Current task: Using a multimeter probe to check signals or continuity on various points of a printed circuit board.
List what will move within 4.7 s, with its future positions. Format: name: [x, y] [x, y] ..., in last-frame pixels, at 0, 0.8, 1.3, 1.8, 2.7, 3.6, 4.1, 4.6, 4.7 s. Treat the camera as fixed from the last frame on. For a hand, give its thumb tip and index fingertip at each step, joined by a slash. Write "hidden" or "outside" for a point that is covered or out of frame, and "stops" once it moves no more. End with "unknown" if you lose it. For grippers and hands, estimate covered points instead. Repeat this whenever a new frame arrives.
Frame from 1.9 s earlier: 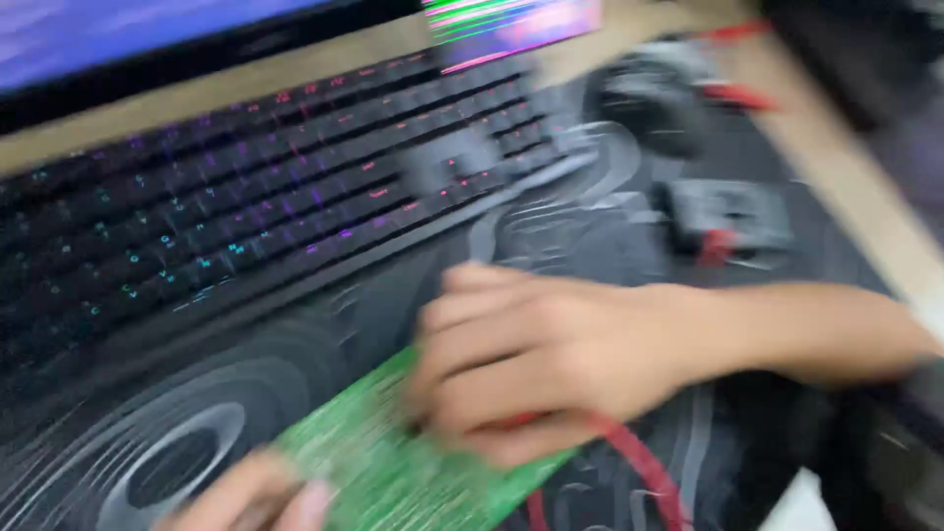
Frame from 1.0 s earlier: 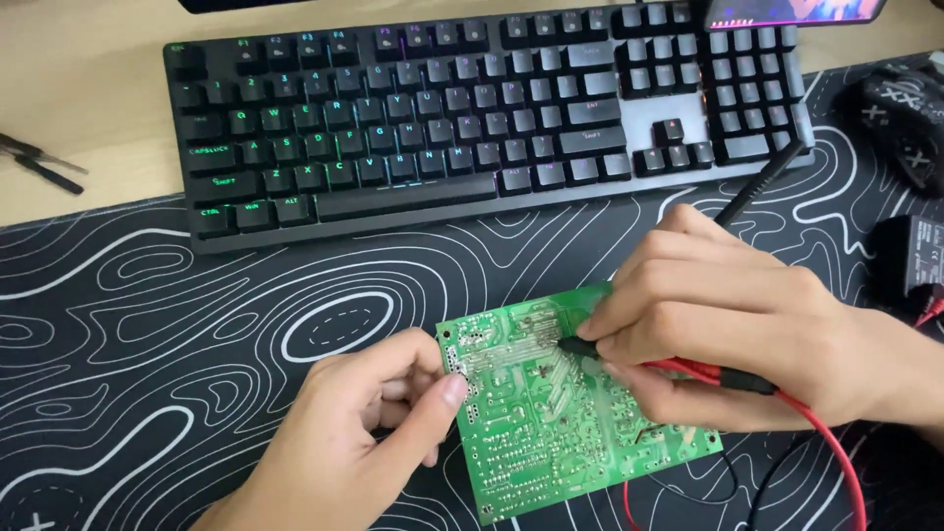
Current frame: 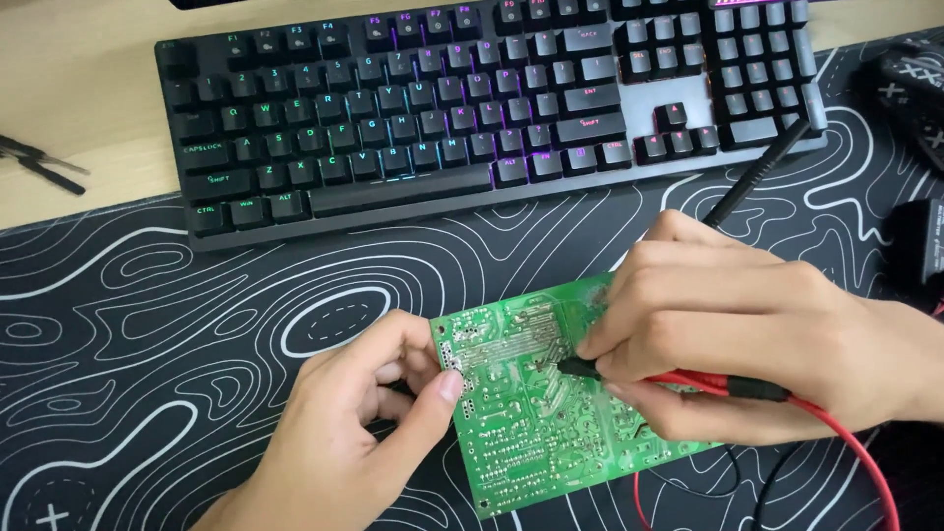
red multimeter probe: [673, 378] [664, 381] [653, 379] [628, 366] [617, 369] [627, 381] [632, 383] [629, 373] [628, 372]
right hand: [609, 377]/[627, 395] [599, 375]/[626, 391] [595, 381]/[618, 386] [570, 366]/[578, 368] [559, 374]/[589, 379] [569, 376]/[600, 385] [562, 377]/[595, 386] [570, 373]/[593, 378] [572, 375]/[591, 378]

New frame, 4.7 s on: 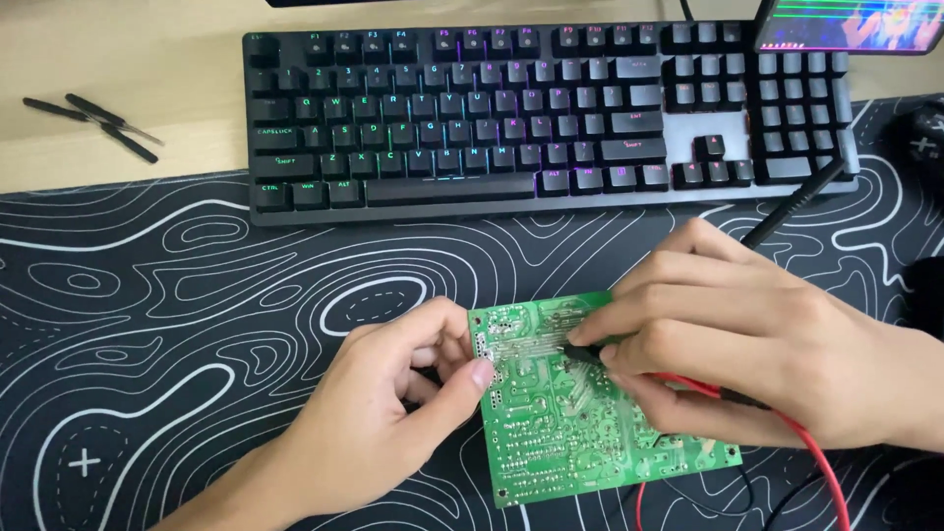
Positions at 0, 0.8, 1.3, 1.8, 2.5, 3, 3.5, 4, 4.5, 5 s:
red multimeter probe: [664, 378] [668, 348] [658, 340] [713, 313] [681, 348] [679, 355] [679, 356] [681, 359] [677, 364] [669, 362]
right hand: [608, 376]/[627, 380] [613, 356]/[612, 346] [612, 354]/[601, 339] [644, 347]/[635, 324] [631, 369]/[632, 356] [625, 376]/[630, 359] [628, 371]/[629, 344] [629, 370]/[629, 351] [637, 372]/[635, 371] [629, 379]/[620, 364]

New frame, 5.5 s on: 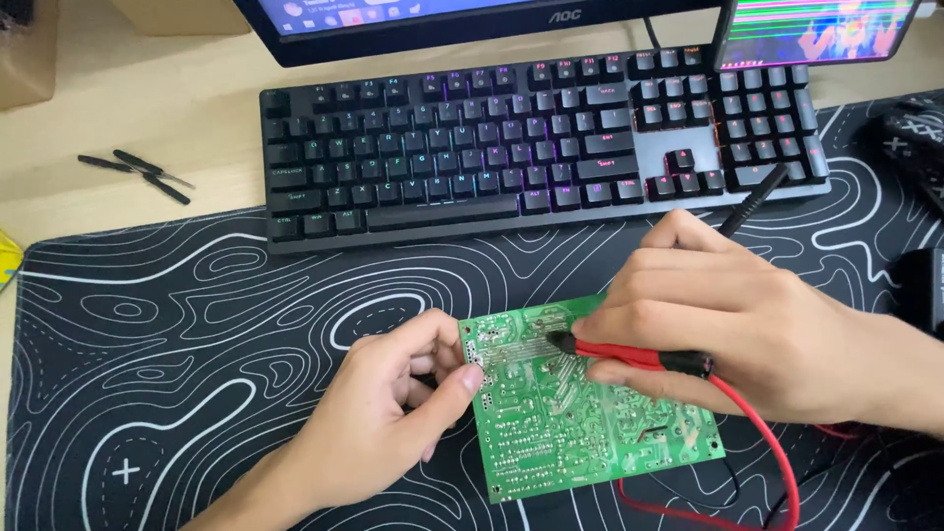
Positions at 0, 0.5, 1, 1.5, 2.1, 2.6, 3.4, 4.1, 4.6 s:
red multimeter probe: [628, 354] [584, 358] [536, 348] [538, 345] [529, 342] [550, 337] [547, 358] [593, 385] [605, 404]
left hand: [480, 375]/[467, 383] [482, 376]/[468, 386] [483, 377]/[468, 390] [480, 377]/[469, 389] [479, 377]/[462, 389] [480, 378]/[460, 391] [464, 360]/[453, 393] stops
right hand: [591, 383]/[587, 357] [554, 380]/[531, 341] [520, 368]/[502, 342] [522, 370]/[500, 332] [530, 355]/[505, 335] [539, 355]/[525, 322] [545, 375]/[527, 359] [580, 397]/[551, 381] [596, 421]/[576, 419]

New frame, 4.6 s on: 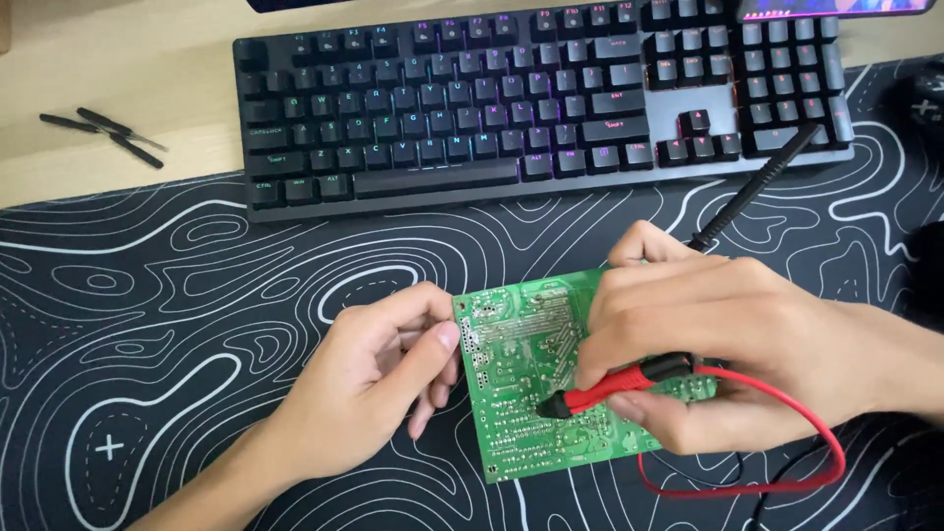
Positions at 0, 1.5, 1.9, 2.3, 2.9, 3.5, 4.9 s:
right hand: [604, 402]/[582, 399] [610, 402]/[594, 402] [614, 404]/[597, 406] [619, 399]/[602, 404] [617, 395]/[602, 400] [621, 394]/[604, 399] [621, 387]/[608, 393]

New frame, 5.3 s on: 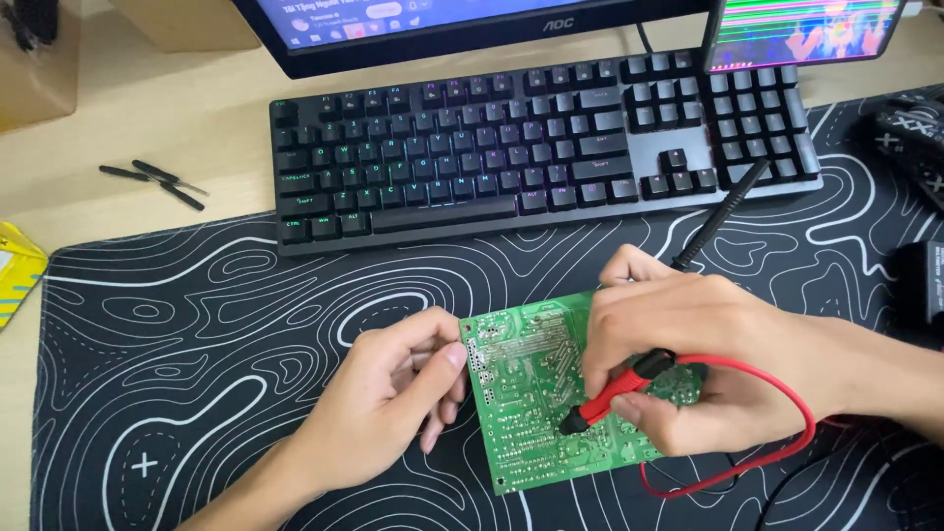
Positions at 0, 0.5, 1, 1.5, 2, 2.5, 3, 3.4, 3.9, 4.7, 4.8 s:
red multimeter probe: [617, 389] [618, 392] [622, 392] [616, 393] [613, 401] [610, 408] [607, 413] [605, 413] [607, 420] [610, 435] [608, 438]
left hand: [462, 354]/[457, 384] [462, 354]/[457, 386] [462, 354]/[457, 387] [461, 354]/[456, 387] [461, 354]/[457, 384] [461, 354]/[456, 387] [461, 353]/[456, 386] [461, 354]/[456, 385] [460, 354]/[455, 387] [477, 461]/[472, 381] [480, 460]/[479, 379]
right hand: [609, 401]/[599, 408] [613, 401]/[599, 405] [615, 402]/[605, 409] [602, 405]/[598, 411] [604, 414]/[589, 420] [599, 427]/[582, 431] [597, 427]/[581, 432] [596, 432]/[577, 431] [591, 446]/[573, 440] [584, 457]/[573, 452] [583, 458]/[570, 452]

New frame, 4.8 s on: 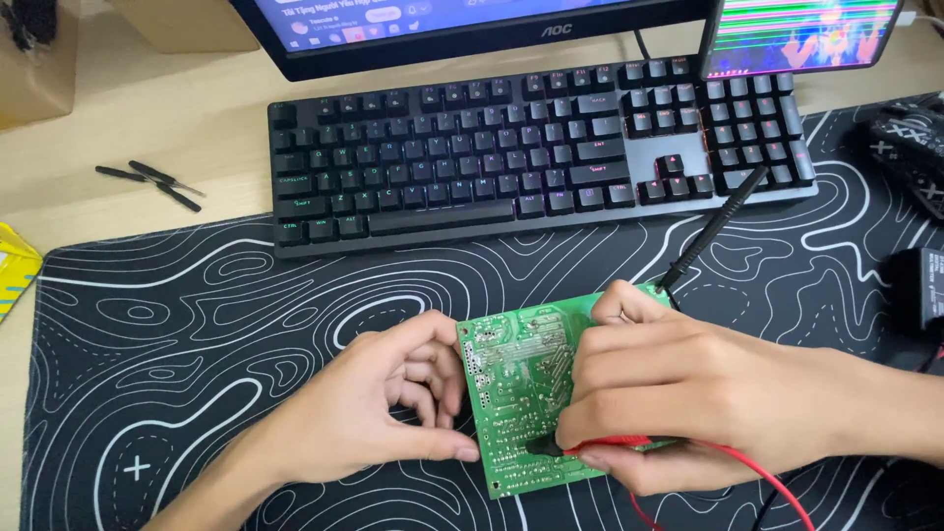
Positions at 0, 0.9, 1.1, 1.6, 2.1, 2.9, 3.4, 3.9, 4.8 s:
red multimeter probe: [606, 441] [605, 447] [605, 449] [602, 454] [590, 460] [595, 457] [602, 458] [603, 462] [611, 451]
right hand: [581, 461]/[568, 455] [575, 463]/[562, 457] [574, 461]/[562, 458] [570, 464]/[557, 462] [564, 470]/[546, 459] [566, 458]/[554, 452] [570, 456]/[559, 454] [572, 464]/[559, 458] [576, 448]/[566, 453]

